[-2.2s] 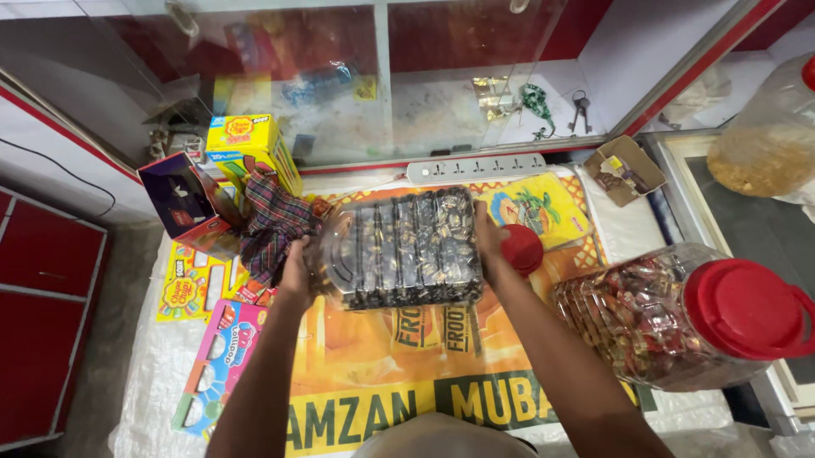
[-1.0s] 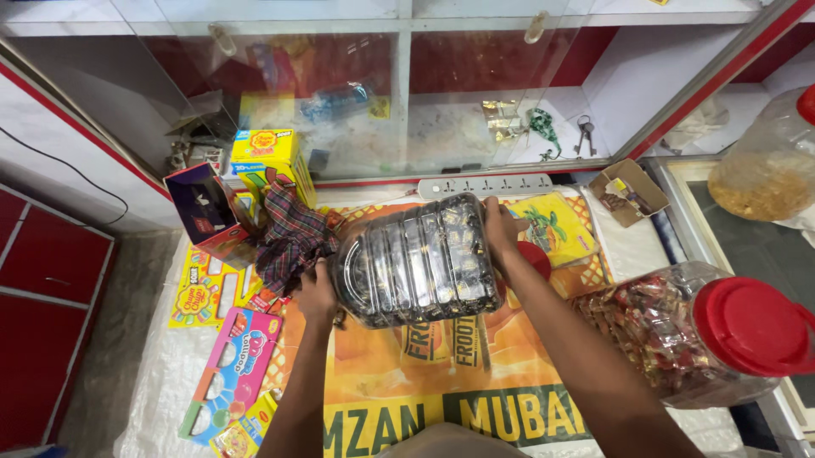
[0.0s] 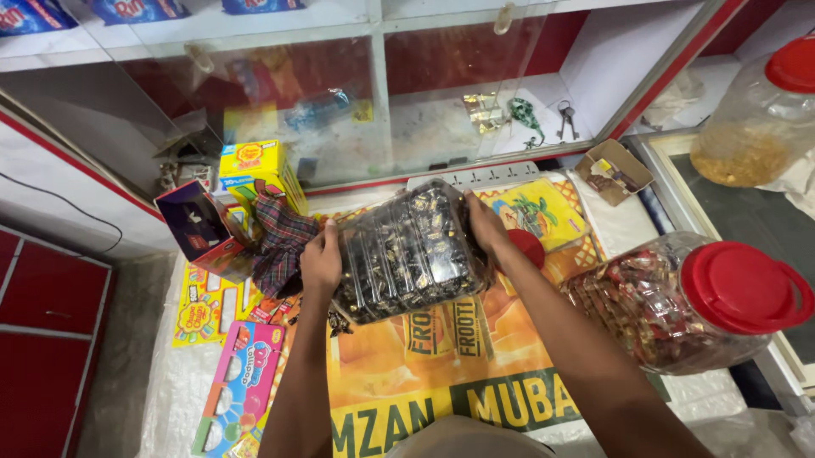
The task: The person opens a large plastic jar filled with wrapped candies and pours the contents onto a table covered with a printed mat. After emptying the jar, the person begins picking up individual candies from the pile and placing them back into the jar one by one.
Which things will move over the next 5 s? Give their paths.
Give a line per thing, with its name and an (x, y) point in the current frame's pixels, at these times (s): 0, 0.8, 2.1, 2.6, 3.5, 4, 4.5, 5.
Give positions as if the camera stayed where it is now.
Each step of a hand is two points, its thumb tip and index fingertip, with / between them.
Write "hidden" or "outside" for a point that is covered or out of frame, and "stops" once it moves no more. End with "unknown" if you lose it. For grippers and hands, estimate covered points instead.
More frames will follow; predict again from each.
large clear ribbed plastic candy jar: (405, 254) (378, 249) (412, 251) (429, 227) (424, 224) (417, 228) (412, 252) (422, 257)
left hand: (329, 222)/(332, 233) (292, 234)/(316, 247) (322, 231)/(337, 236) (342, 207)/(368, 217) (329, 211)/(362, 213) (325, 212)/(356, 217) (320, 226)/(344, 236) (323, 217)/(344, 233)
right hand: (472, 193)/(470, 202) (420, 172)/(434, 190) (470, 220)/(443, 231) (506, 177)/(475, 172) (506, 169)/(459, 174) (502, 161)/(464, 168) (498, 180)/(467, 183) (517, 197)/(477, 199)

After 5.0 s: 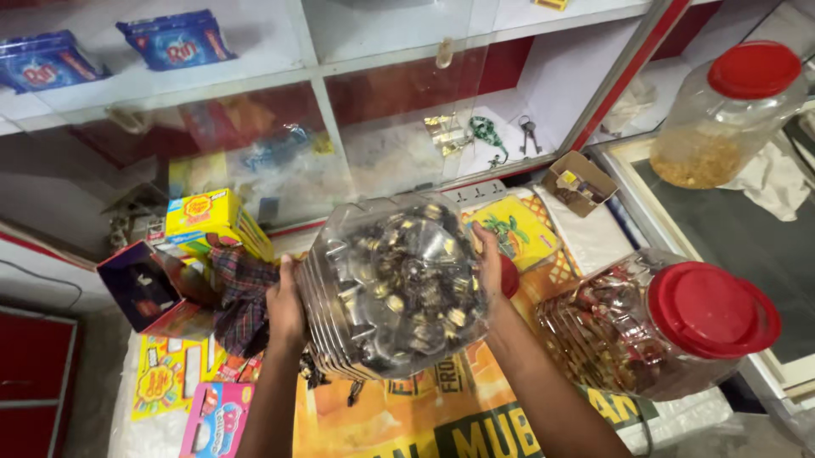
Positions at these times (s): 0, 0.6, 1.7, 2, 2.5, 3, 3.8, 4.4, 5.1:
large clear ribbed plastic candy jar: (392, 290) (396, 281) (445, 273) (448, 276) (440, 276) (422, 281) (451, 253) (445, 246) (436, 251)
left hand: (286, 257)/(311, 270) (306, 258)/(332, 270) (357, 284)/(368, 297) (353, 283)/(373, 298) (345, 255)/(352, 269) (327, 246)/(340, 258) (353, 286)/(371, 280) (360, 287)/(373, 288) (331, 275)/(339, 276)
right hand: (479, 222)/(441, 226) (479, 221)/(439, 223) (519, 252)/(507, 255) (517, 258)/(510, 265) (518, 265)/(493, 270) (482, 256)/(477, 258) (509, 212)/(521, 204) (493, 203)/(515, 195) (501, 215)/(517, 215)

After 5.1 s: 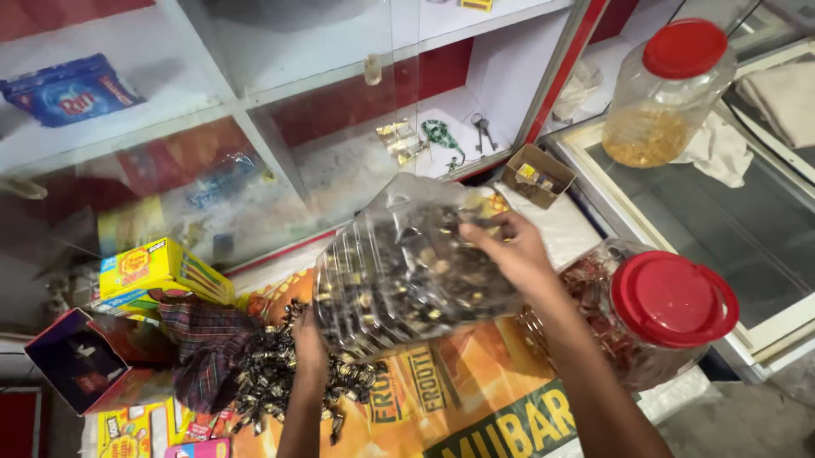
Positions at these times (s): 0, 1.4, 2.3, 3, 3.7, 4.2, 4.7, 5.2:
large clear ribbed plastic candy jar: (410, 270) (417, 263) (421, 270) (421, 273) (419, 266) (417, 275) (411, 278) (419, 305)
left hand: (307, 307)/(317, 305) (326, 299)/(345, 289) (332, 304)/(348, 295) (318, 305)/(332, 305) (319, 290)/(324, 286) (317, 305)/(334, 299) (328, 308)/(347, 313) (361, 352)/(378, 354)
right hand: (465, 229)/(483, 226) (475, 237)/(498, 228) (469, 254)/(496, 228) (479, 244)/(501, 223) (471, 246)/(499, 220) (460, 255)/(492, 223) (455, 257)/(490, 228) (498, 269)/(474, 248)

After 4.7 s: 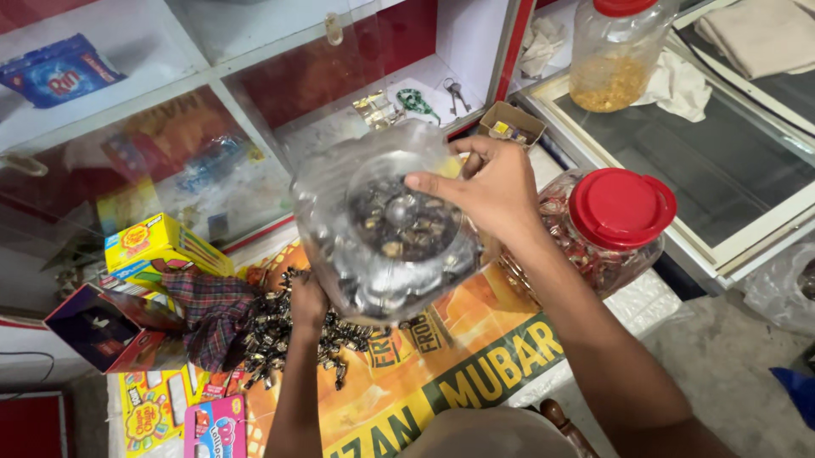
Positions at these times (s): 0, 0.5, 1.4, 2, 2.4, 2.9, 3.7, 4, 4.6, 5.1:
large clear ribbed plastic candy jar: (388, 226) (401, 255) (412, 261) (372, 235) (357, 264) (372, 249) (362, 247) (343, 264) (342, 312) (345, 264)
left hand: (317, 272)/(336, 276) (355, 313)/(371, 314) (331, 272)/(325, 251) (287, 261)/(313, 249) (268, 252)/(293, 233) (274, 266)/(290, 248) (254, 273)/(259, 251) (219, 293)/(267, 251) (221, 300)/(224, 268) (228, 283)/(248, 242)
right hand: (418, 187)/(449, 160) (461, 198)/(440, 186) (490, 228)/(464, 210) (472, 198)/(441, 190) (463, 228)/(420, 202) (466, 213)/(430, 190) (468, 201)/(413, 172) (454, 213)/(399, 190) (472, 267)/(428, 241) (448, 224)/(405, 212)

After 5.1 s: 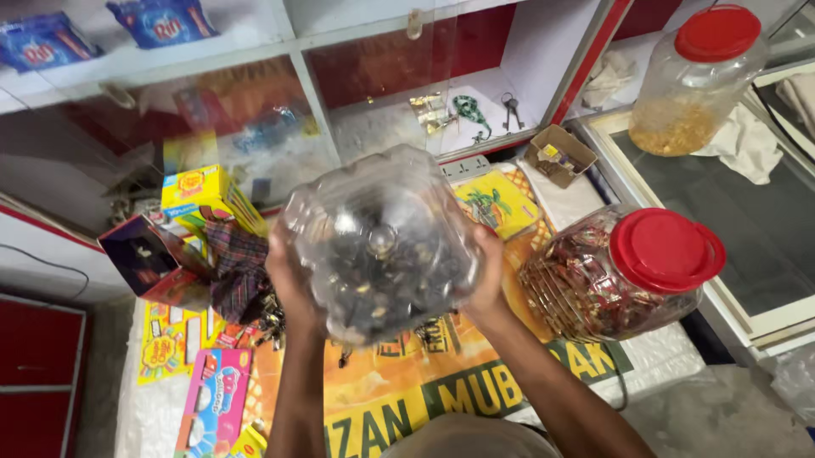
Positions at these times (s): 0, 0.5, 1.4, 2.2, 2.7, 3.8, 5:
large clear ribbed plastic candy jar: (379, 247) (382, 234) (392, 217) (386, 211) (393, 159) (389, 227) (386, 204)
left hand: (273, 241)/(295, 209) (270, 228)/(280, 207) (273, 178)/(294, 159) (267, 162)/(296, 135) (257, 139)/(260, 108) (311, 230)/(331, 229) (323, 225)/(341, 228)
right hand: (486, 229)/(444, 211) (492, 205)/(443, 205) (513, 190)/(467, 162) (493, 171)/(454, 155) (534, 154)/(485, 115) (486, 207)/(456, 202) (442, 208)/(430, 212)

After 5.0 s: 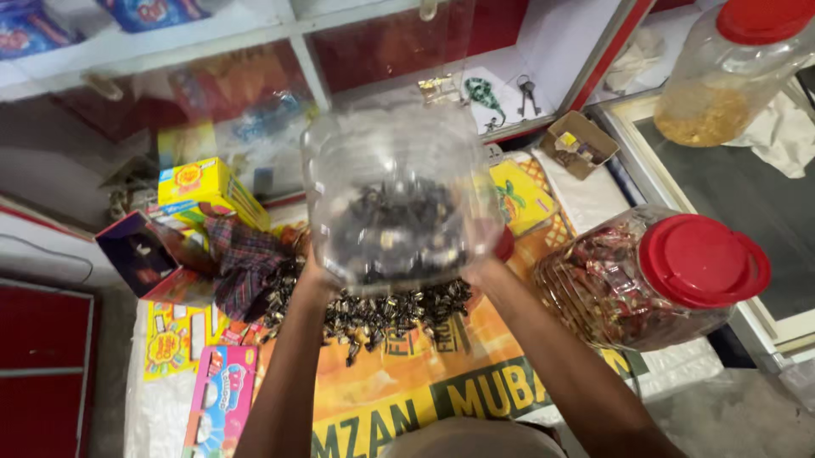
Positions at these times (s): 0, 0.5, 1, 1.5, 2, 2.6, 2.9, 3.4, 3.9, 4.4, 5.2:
large clear ribbed plastic candy jar: (397, 201) (397, 219) (408, 210) (412, 260) (397, 229) (405, 211) (417, 216) (406, 233) (382, 221) (400, 226) (404, 218)
left hand: (331, 224)/(349, 226) (343, 235)/(347, 229) (345, 246)/(355, 234) (328, 234)/(353, 233) (346, 246)/(356, 243) (347, 250)/(337, 240) (329, 237)/(341, 242) (332, 244)/(349, 248) (337, 251)/(341, 243) (334, 254)/(334, 243) (314, 248)/(300, 231)

